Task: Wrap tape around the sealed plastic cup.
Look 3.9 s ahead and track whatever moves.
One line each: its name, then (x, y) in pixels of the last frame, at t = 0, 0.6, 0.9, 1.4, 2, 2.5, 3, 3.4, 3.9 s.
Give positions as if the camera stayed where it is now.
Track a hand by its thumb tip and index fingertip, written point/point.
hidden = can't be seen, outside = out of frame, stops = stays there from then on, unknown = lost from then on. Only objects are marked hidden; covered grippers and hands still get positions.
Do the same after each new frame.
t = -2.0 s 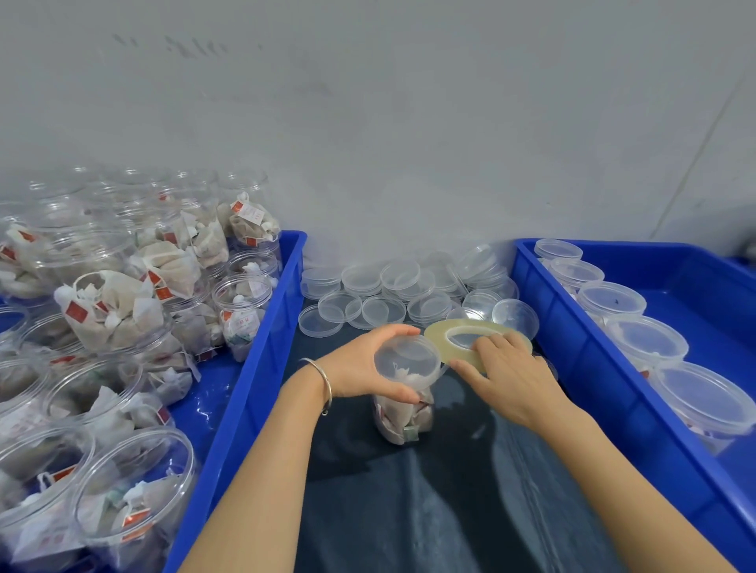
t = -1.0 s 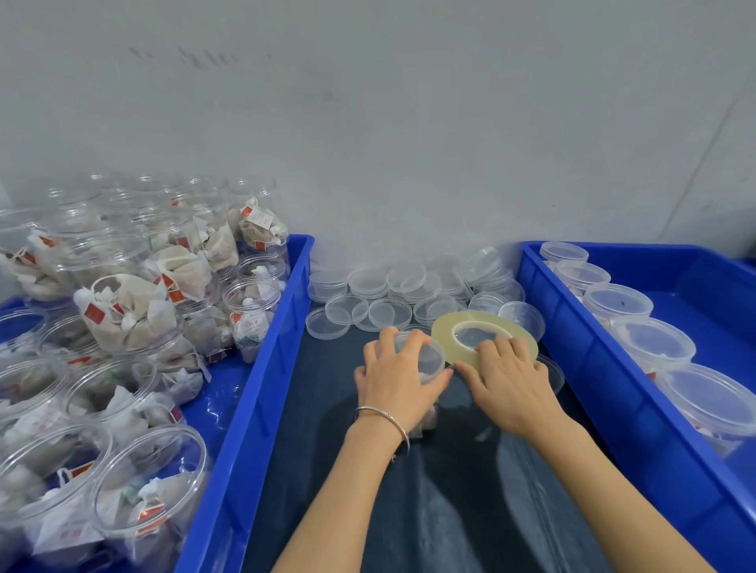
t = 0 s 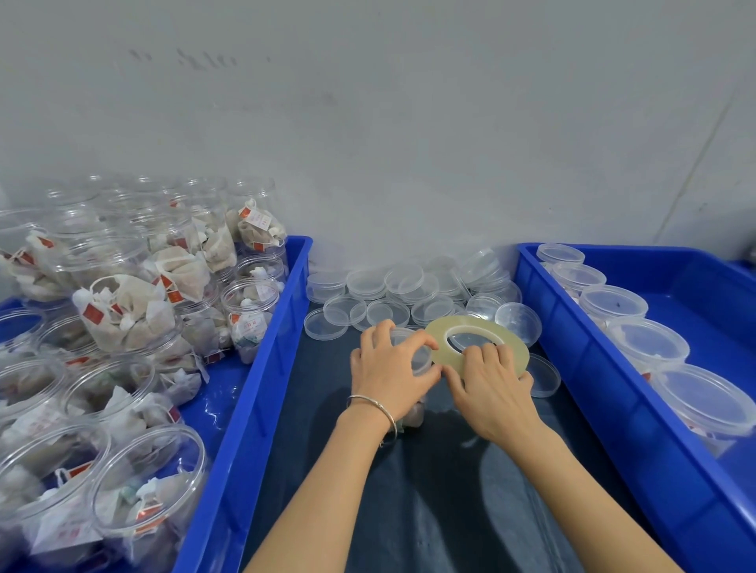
clear plastic cup of tea bags: (405, 380) (406, 376) (406, 368) (410, 362) (408, 358) (409, 360) (410, 366) (412, 377) (412, 367)
roll of clear yellowish tape: (475, 345) (478, 343) (489, 347) (493, 352) (497, 358) (494, 337) (497, 339) (497, 349) (498, 354)
left hand: (442, 362)/(433, 344) (436, 359)/(430, 342) (432, 352)/(429, 336) (430, 344)/(429, 328) (431, 345)/(427, 326) (441, 351)/(432, 334) (441, 350)/(438, 338) (443, 359)/(441, 346) (436, 345)/(433, 333)
right hand: (446, 361)/(465, 368) (443, 358)/(465, 365) (448, 349)/(471, 355) (448, 343)/(477, 353) (450, 346)/(479, 356) (454, 342)/(482, 349) (458, 344)/(486, 352) (455, 352)/(483, 362) (453, 349)/(478, 361)

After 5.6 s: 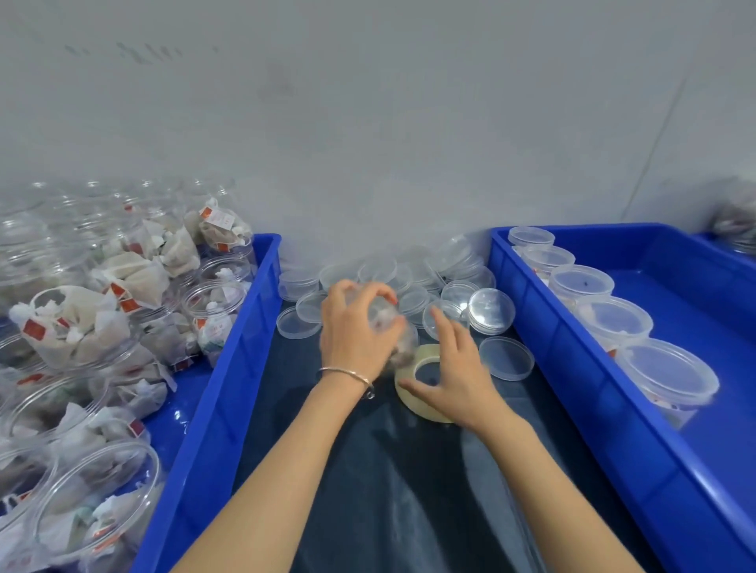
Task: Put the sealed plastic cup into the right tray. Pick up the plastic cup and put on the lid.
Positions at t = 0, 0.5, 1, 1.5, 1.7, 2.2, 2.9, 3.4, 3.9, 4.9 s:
clear plastic cup of tea bags: (387, 333) (550, 372) outside (701, 350) (666, 327) stops
clear plastic cup of tea bags: (215, 321) (215, 321) (215, 321) (215, 321) (215, 321) (215, 321) (209, 319) (271, 283) (347, 373) (413, 395)
round clear plastic lid: (507, 358) (507, 358) (507, 358) (507, 358) (507, 358) (507, 358) (507, 358) (507, 358) (507, 358) (444, 328)

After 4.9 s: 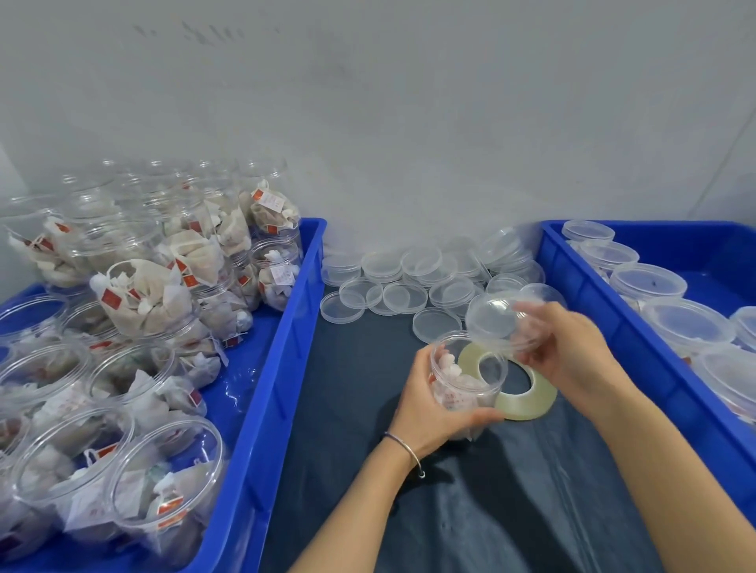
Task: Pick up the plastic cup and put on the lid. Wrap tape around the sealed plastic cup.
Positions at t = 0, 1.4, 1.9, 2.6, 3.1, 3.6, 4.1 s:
roll of clear yellowish tape: (510, 379) (510, 379) (510, 379) (510, 379) (509, 375) (535, 357) (530, 381)
clear plastic cup of tea bags: (465, 388) (460, 385) (463, 387) (457, 386) (433, 367) (431, 361) (431, 361)
round clear plastic lid: (506, 321) (462, 356) (468, 363) (460, 357) (432, 342) stops
left hand: (494, 418)/(451, 343) (483, 411)/(453, 335) (487, 411)/(462, 364) (456, 354)/(464, 347) (472, 369)/(414, 333) (489, 325)/(474, 292) (488, 352)/(487, 333)
right hand: (513, 313)/(512, 325) (426, 376)/(427, 318) (449, 387)/(431, 314) (438, 380)/(432, 353) (486, 408)/(494, 387) (558, 362)/(543, 381) (528, 397)/(525, 389)

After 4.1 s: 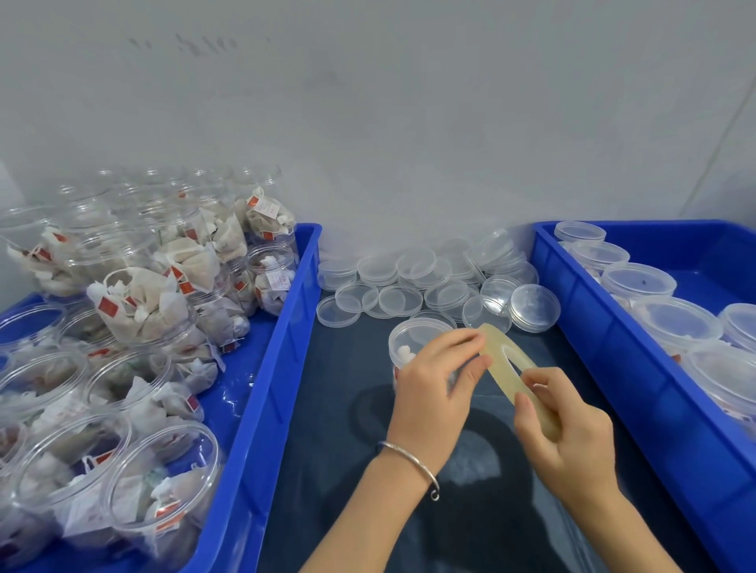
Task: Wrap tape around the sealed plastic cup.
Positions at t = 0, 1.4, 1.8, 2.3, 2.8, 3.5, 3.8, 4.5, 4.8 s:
roll of clear yellowish tape: (520, 380) (510, 381) (500, 388) (496, 390) (502, 386) (508, 388) (499, 386) (496, 390) (492, 416)
left hand: (478, 353)/(477, 334) (477, 384)/(478, 379) (472, 388)/(474, 372) (472, 392)/(475, 381) (472, 392)/(473, 385) (475, 390)/(484, 399) (468, 381)/(473, 386) (485, 393)/(486, 383) (468, 355)/(473, 360)
right hand: (518, 396)/(515, 388) (497, 394)/(499, 390) (491, 395)/(493, 389) (490, 396)/(492, 393) (486, 394)/(494, 398) (489, 394)/(499, 398) (491, 388)/(495, 394) (498, 394)/(499, 404) (489, 412)/(474, 353)

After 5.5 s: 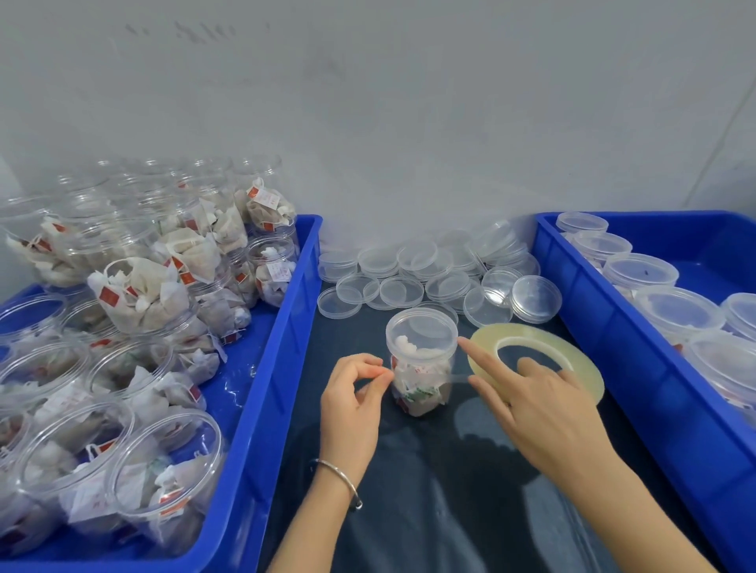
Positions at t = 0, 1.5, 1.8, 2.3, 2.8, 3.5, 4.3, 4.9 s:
roll of clear yellowish tape: (534, 365) (516, 351) (517, 354) (520, 355) (522, 359) (528, 339) (502, 297) (470, 312)
left hand: (385, 376)/(389, 382) (383, 370)/(378, 377) (382, 367)/(379, 374) (389, 345)/(381, 327) (444, 376)/(413, 321) (444, 379)/(407, 323) (434, 400)/(407, 335) (424, 404)/(401, 329)
right hand: (474, 375)/(460, 326) (451, 359)/(440, 317) (451, 359)/(442, 314) (449, 363)/(456, 339) (450, 355)/(443, 315) (531, 356)/(546, 368) (476, 315)/(487, 305) (452, 326)/(463, 327)

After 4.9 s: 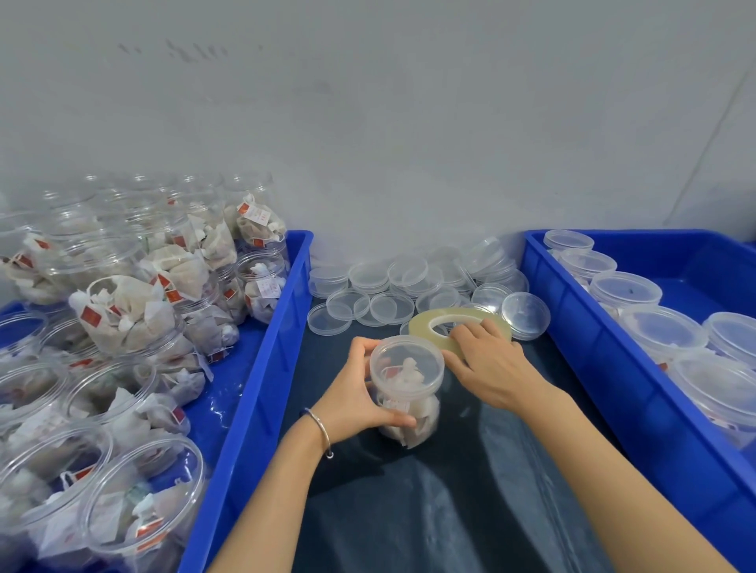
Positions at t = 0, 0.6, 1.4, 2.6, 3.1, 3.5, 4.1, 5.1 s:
roll of clear yellowish tape: (459, 331) (463, 369) (535, 349) (456, 323) (476, 330) (461, 337) (457, 340) (466, 334)
clear plastic cup of tea bags: (406, 390) (403, 393) (397, 400) (394, 401) (396, 402) (391, 394) (391, 387) (392, 387)
round clear plastic lid: (406, 364) (401, 367) (395, 374) (392, 373) (398, 369) (390, 364) stops
left hand: (413, 425)/(391, 349) (440, 396)/(391, 333) (416, 414)/(397, 349) (402, 410)/(402, 355) (434, 382)/(414, 338) (410, 395)/(426, 353) (431, 363)/(425, 349) (437, 364)/(424, 351)
right hand: (441, 345)/(453, 345) (454, 393)/(461, 394) (522, 378)/(553, 383) (428, 344)/(456, 348) (450, 353)/(478, 356) (449, 361)/(476, 363) (436, 358)/(461, 366) (437, 354)/(463, 357)

